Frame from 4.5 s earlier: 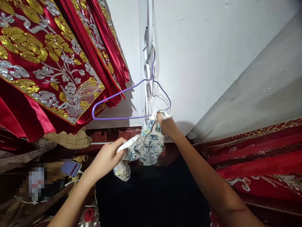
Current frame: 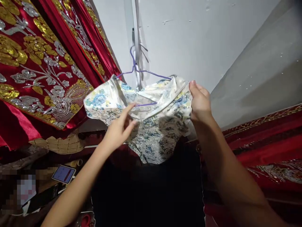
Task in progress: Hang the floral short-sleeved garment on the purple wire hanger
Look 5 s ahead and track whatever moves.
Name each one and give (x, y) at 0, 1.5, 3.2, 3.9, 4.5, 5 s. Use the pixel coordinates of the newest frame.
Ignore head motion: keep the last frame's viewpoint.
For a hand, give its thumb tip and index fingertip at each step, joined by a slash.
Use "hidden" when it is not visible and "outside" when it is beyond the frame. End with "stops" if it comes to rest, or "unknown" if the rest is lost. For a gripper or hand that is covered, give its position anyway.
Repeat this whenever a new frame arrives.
floral short-sleeved garment: (146, 126) (142, 123) (150, 126) (150, 155) (134, 144) (134, 137)
purple wire hanger: (138, 85) (136, 101) stops
left hand: (135, 124)/(135, 107) (142, 143)/(142, 135) (133, 136)/(134, 139) (146, 148)/(149, 147) (113, 147)/(110, 154) (107, 128)/(105, 134)
right hand: (192, 81)/(185, 88) (141, 141)/(141, 151) (153, 144)/(154, 153) (151, 157)/(146, 149) (148, 116)/(147, 114) (154, 119)/(160, 120)

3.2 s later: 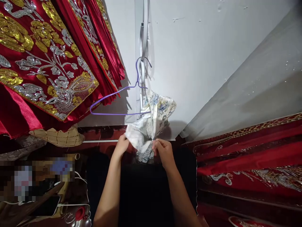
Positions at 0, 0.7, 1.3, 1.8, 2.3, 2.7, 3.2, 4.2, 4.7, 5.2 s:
floral short-sleeved garment: (151, 125) (151, 152) (134, 141) (135, 134) (139, 136) (147, 133) (149, 130) (152, 128) (146, 126) hidden
purple wire hanger: (133, 99) (133, 99) (133, 99) (133, 99) (133, 99) (147, 99) (146, 98) (138, 95) (137, 96) (116, 106)
left hand: (133, 133)/(133, 136) (146, 145)/(149, 144) (113, 142)/(109, 149) (108, 123)/(106, 129) (118, 116)/(120, 111) (112, 112)/(117, 111) (112, 110)/(116, 111) (113, 96)/(116, 98) (113, 103)/(114, 104) (113, 97)/(113, 100)
right hand: (153, 142)/(153, 151) (151, 154)/(146, 146) (149, 115)/(148, 112) (156, 118)/(161, 120) (157, 124)/(164, 127) (178, 115)/(185, 99) (183, 109)/(191, 94) (180, 98)/(165, 107) unknown

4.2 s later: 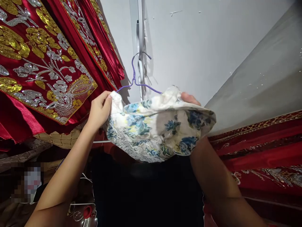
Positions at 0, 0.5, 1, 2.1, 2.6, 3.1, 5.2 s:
floral short-sleeved garment: (153, 128) (148, 126) hidden (141, 117) (148, 127) (134, 124) (139, 118)
purple wire hanger: (138, 95) (137, 96) (116, 107) (137, 85) (137, 93) (136, 101) (136, 101)
left hand: (112, 96)/(116, 98) (113, 104)/(114, 105) (112, 98)/(112, 101) (110, 121)/(113, 118) (122, 130)/(123, 127) (125, 139)/(127, 138) (95, 119)/(97, 125)

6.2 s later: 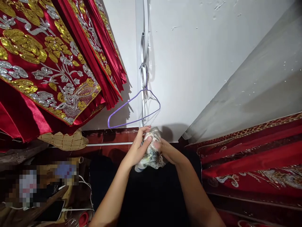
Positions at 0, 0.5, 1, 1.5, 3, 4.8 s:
floral short-sleeved garment: (151, 153) (140, 142) (142, 138) (147, 138) (150, 134) (153, 144)
purple wire hanger: (141, 106) (141, 106) (141, 106) (141, 106) (160, 99) (142, 122)
left hand: (151, 137)/(153, 132) (127, 147)/(131, 143) (112, 127)/(112, 131) (119, 126)/(122, 128) (122, 111)/(125, 112) (125, 98)/(142, 101)
right hand: (150, 143)/(143, 141) (149, 112)/(146, 114) (164, 120)/(173, 125) (169, 121)/(171, 125) (186, 113)/(202, 95) (179, 188)/(166, 156)

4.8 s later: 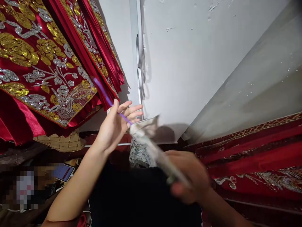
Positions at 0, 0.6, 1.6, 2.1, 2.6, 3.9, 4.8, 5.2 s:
floral short-sleeved garment: (146, 146) (127, 146) (141, 130) (140, 123) (144, 126) (156, 129) (113, 131) (114, 153)
purple wire hanger: (132, 125) (113, 131) (137, 101) (137, 101) (137, 101) (145, 105) (137, 103) (137, 103)
left hand: (117, 100)/(136, 103) (107, 119)/(106, 125) (141, 143)/(141, 146) (148, 142)/(146, 138) (144, 98)/(135, 94) (133, 100)/(125, 89) (99, 118)/(99, 114) (93, 141)/(94, 139)
right hand: (169, 192)/(159, 158) (154, 123)/(154, 129) (180, 111)/(181, 109) (145, 146)/(146, 149) (143, 139)/(144, 140) (198, 120)/(194, 121) unknown

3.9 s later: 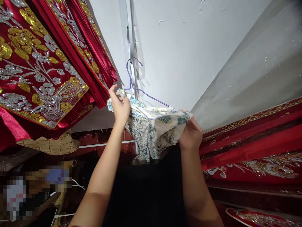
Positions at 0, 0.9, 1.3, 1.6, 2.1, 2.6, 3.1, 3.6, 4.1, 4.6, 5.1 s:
floral short-sleeved garment: (151, 126) (107, 130) (109, 152) (127, 156) (139, 162) (124, 141) (131, 137) (136, 139) (137, 132) (143, 127) (137, 125)
purple wire hanger: (139, 102) (130, 100) (130, 100) (130, 100) (130, 100) (130, 100) (130, 100) (141, 101) (138, 99) (132, 99) (129, 98)
left hand: (127, 97)/(118, 86) (91, 117)/(91, 113) (86, 142)/(88, 139) (145, 162)/(148, 164) (126, 164)/(129, 169) (92, 148)/(99, 144) (95, 129)/(104, 126) (107, 113)/(112, 108) (103, 111)/(108, 115) (97, 104)/(99, 110) (103, 104)/(106, 103)

